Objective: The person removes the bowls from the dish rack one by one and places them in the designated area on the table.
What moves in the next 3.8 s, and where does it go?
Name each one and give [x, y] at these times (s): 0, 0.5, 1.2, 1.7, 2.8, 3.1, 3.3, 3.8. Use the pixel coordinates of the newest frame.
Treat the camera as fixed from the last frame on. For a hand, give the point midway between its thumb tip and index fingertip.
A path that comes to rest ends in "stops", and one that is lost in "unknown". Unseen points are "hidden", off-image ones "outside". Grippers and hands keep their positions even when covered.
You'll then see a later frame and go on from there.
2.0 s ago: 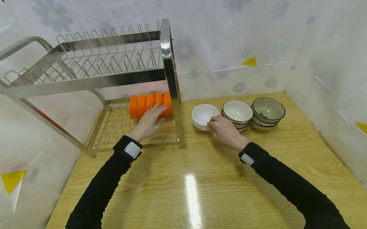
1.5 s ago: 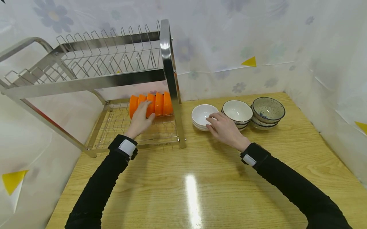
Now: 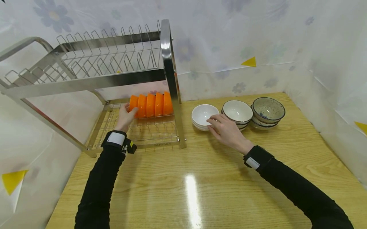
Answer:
orange bowl: [134, 105] [134, 105] [134, 105] [134, 106] [127, 102] [127, 96] [134, 94] [157, 93]
left hand: [134, 105] [135, 107] [133, 108] [132, 107] [123, 104] [123, 99] [131, 96] [154, 100]

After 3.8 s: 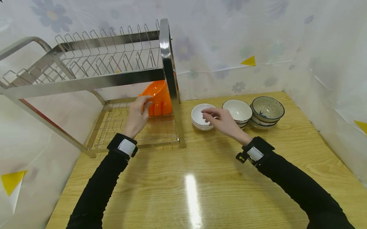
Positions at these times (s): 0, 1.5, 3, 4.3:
orange bowl: [156, 93] [186, 104] [299, 95] [292, 114]
left hand: [154, 100] [178, 113] [139, 107] [140, 110]
right hand: [204, 114] [191, 113] [301, 105] [299, 114]

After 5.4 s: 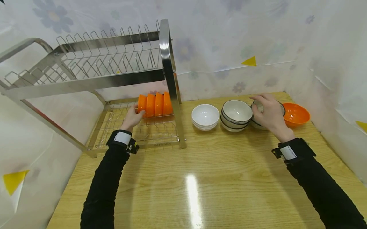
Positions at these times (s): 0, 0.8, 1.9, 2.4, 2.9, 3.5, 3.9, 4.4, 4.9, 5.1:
orange bowl: [142, 105] [142, 105] [137, 103] [134, 98] [149, 94] [162, 98] [173, 99] [181, 102] [185, 103] [188, 101]
left hand: [143, 108] [142, 110] [133, 104] [130, 101] [145, 97] [162, 103] [169, 107] [175, 109] [177, 107] [171, 105]
right hand: [254, 101] [244, 102] [246, 102] [246, 103] [241, 103] [226, 104] [208, 104] [191, 108] [192, 110] [195, 109]

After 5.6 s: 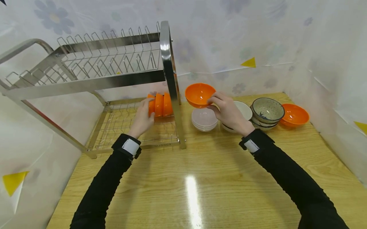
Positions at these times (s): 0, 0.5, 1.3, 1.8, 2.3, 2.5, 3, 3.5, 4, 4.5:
orange bowl: [200, 95] [228, 85] [292, 85] [296, 104] [293, 108] [292, 111] [290, 112] [294, 112] stops
left hand: [155, 106] [151, 107] [147, 109] unknown
right hand: [208, 106] [236, 97] [295, 98] [299, 114] [297, 119] [296, 121] [293, 119] [287, 104] [269, 100] [254, 99]

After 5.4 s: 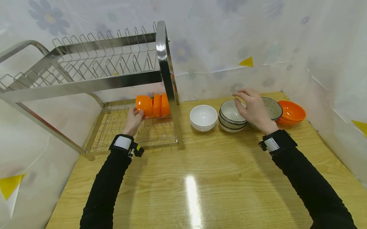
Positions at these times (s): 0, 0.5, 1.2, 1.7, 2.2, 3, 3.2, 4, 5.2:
orange bowl: [144, 106] [134, 98] [123, 101] [111, 113] [138, 119] [186, 130] [187, 131] [233, 108] [292, 107]
left hand: [143, 108] [132, 102] [121, 109] [111, 125] unknown
right hand: [236, 97] [234, 98] [228, 99] [224, 100] [215, 107] [201, 144] [204, 146] [246, 124] [296, 114]

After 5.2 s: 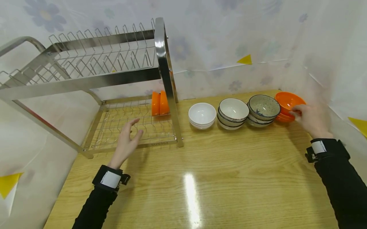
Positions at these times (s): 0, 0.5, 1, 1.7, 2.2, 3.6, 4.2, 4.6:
orange bowl: [155, 104] [155, 104] [155, 104] [155, 104] [156, 103] [149, 101] [144, 111] [150, 122]
left hand: [142, 124] [145, 120] [150, 115] [158, 114] [157, 109] [145, 106] [139, 121] [144, 135]
right hand: [294, 112] [291, 115] [292, 112] [293, 110] [294, 110] [292, 109] [282, 105] [272, 105]

